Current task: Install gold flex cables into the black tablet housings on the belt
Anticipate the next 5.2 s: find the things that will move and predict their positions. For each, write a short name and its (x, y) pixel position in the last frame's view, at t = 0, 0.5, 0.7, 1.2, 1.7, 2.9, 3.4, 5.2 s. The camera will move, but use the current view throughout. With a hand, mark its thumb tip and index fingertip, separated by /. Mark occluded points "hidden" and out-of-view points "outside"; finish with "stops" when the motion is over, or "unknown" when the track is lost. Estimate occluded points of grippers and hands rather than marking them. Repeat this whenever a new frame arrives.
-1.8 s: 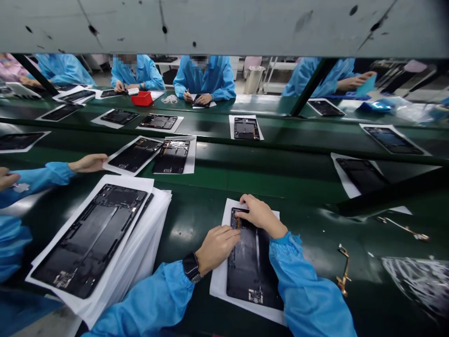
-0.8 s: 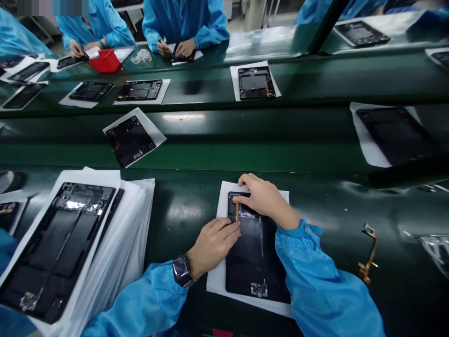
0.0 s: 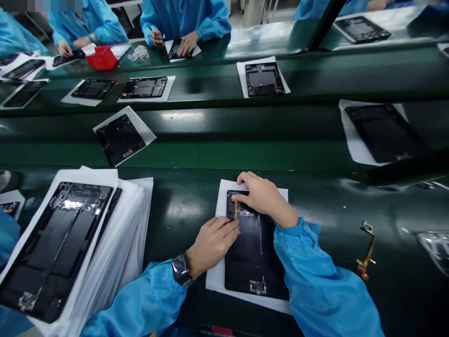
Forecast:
black tablet housing: (254, 246) (254, 246) (254, 246) (254, 246) (254, 246) (254, 246) (254, 246) (203, 148)
gold flex cable: (236, 210) (237, 210) (236, 210) (237, 204) (241, 207) (242, 212) (246, 207) (184, 141)
left hand: (237, 234)/(240, 230) (238, 234)/(240, 231) (239, 235)/(239, 231) (235, 240)/(239, 229) (230, 250)/(239, 239) unknown
right hand: (235, 196)/(240, 186) (235, 196)/(240, 186) (235, 195)/(239, 186) (253, 200)/(246, 203) (259, 239)/(255, 234) (293, 289)/(264, 271) (239, 240)/(231, 242) (322, 200)/(318, 202)

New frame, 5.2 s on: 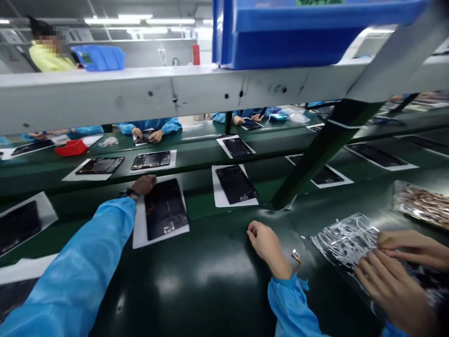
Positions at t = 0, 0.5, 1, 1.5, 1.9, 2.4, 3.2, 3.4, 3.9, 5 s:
black tablet housing: (166, 208) (142, 200) stops
black tablet housing: (236, 183) (233, 182) (221, 234) (203, 323) (211, 297) stops
gold flex cable: (149, 204) (131, 196) stops
gold flex cable: hidden (240, 241) (268, 256) outside (188, 294) (183, 271) (186, 274) (183, 271) (186, 269) (181, 271)
left hand: (166, 179)/(162, 179) (232, 208)/(233, 204) (217, 270)/(216, 268) outside (192, 310)/(191, 282) (186, 292)/(188, 296) (189, 294)/(193, 291) (188, 293)/(192, 288) (190, 294)/(195, 288) (187, 314)/(194, 296)
right hand: (251, 232)/(249, 234) (240, 234)/(241, 234) (288, 255)/(284, 245) outside (189, 267)/(189, 269) (185, 253)/(182, 253) (188, 256)/(185, 244) (185, 252)/(186, 241) (187, 252)/(190, 239) (194, 268)/(195, 273)

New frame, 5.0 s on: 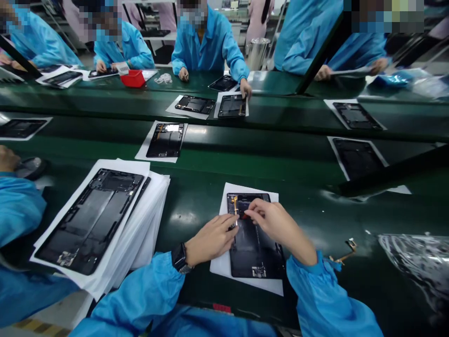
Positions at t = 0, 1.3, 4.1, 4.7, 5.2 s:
black tablet housing: (359, 161) (359, 161) (285, 169) (247, 242) (248, 243)
gold flex cable: (235, 209) (226, 214) (172, 135) stops
gold flex cable: (344, 255) (344, 255) (291, 268) (277, 309) (229, 213)
left hand: (233, 239)/(240, 231) (228, 241)/(231, 217) (285, 193)/(285, 191) (230, 271)/(235, 252) (221, 229)/(225, 223)
right hand: (248, 211)/(247, 215) (241, 234)/(231, 231) (319, 290)/(310, 277) (281, 295)/(270, 298) (230, 205)/(227, 207)

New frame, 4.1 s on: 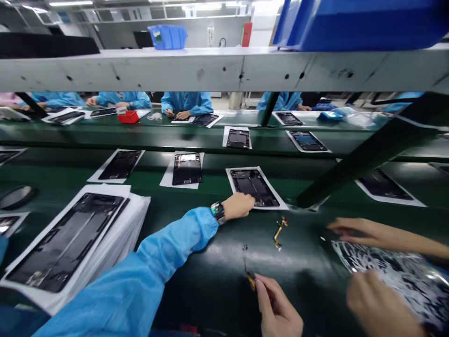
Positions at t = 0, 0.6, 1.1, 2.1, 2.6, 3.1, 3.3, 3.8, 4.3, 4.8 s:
black tablet housing: (254, 187) (211, 256) (220, 257) stops
gold flex cable: (250, 275) (202, 305) (194, 228) (195, 229) (194, 228) (199, 226) (199, 225) (199, 226) (197, 222) (193, 230)
left hand: (248, 207)/(249, 206) (189, 277)/(195, 259) (191, 243)/(196, 237) (197, 244)/(203, 239) (194, 241)/(200, 240) (199, 248)/(204, 246) (200, 249)/(204, 247) (200, 249)/(203, 246) (200, 245)/(203, 240) (196, 257)/(202, 246)
right hand: (269, 292)/(264, 281) (216, 283)/(210, 290) (201, 221)/(199, 223) (202, 222)/(203, 215) (203, 219)/(206, 213) (204, 219)/(207, 212) (203, 219)/(207, 212) (203, 219)/(207, 211) (215, 212)/(207, 215) (217, 239)/(219, 244)

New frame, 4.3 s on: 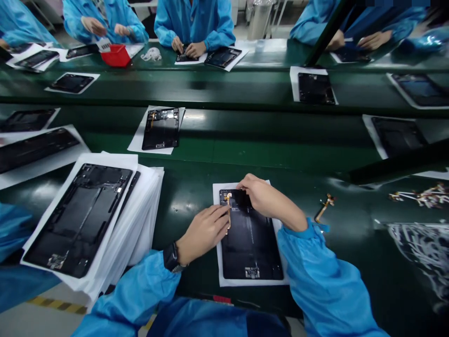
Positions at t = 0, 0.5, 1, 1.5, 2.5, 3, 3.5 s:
black tablet housing: (250, 234) (250, 234) (250, 234) (250, 234) (250, 234) (247, 232) (223, 149)
gold flex cable: (229, 204) (228, 211) (225, 214) (223, 213) (225, 213) (227, 218) (210, 141)
left hand: (230, 227)/(233, 220) (226, 239)/(231, 227) (220, 236)/(224, 212) (222, 242)/(224, 212) (223, 243)/(225, 212) (229, 195)/(229, 185) (229, 116)/(226, 110)
right hand: (247, 189)/(236, 193) (255, 224)/(255, 228) (234, 234)/(228, 235) (230, 236)/(225, 232) (226, 232)/(225, 235) (269, 216)/(264, 220) (394, 189)/(390, 186)

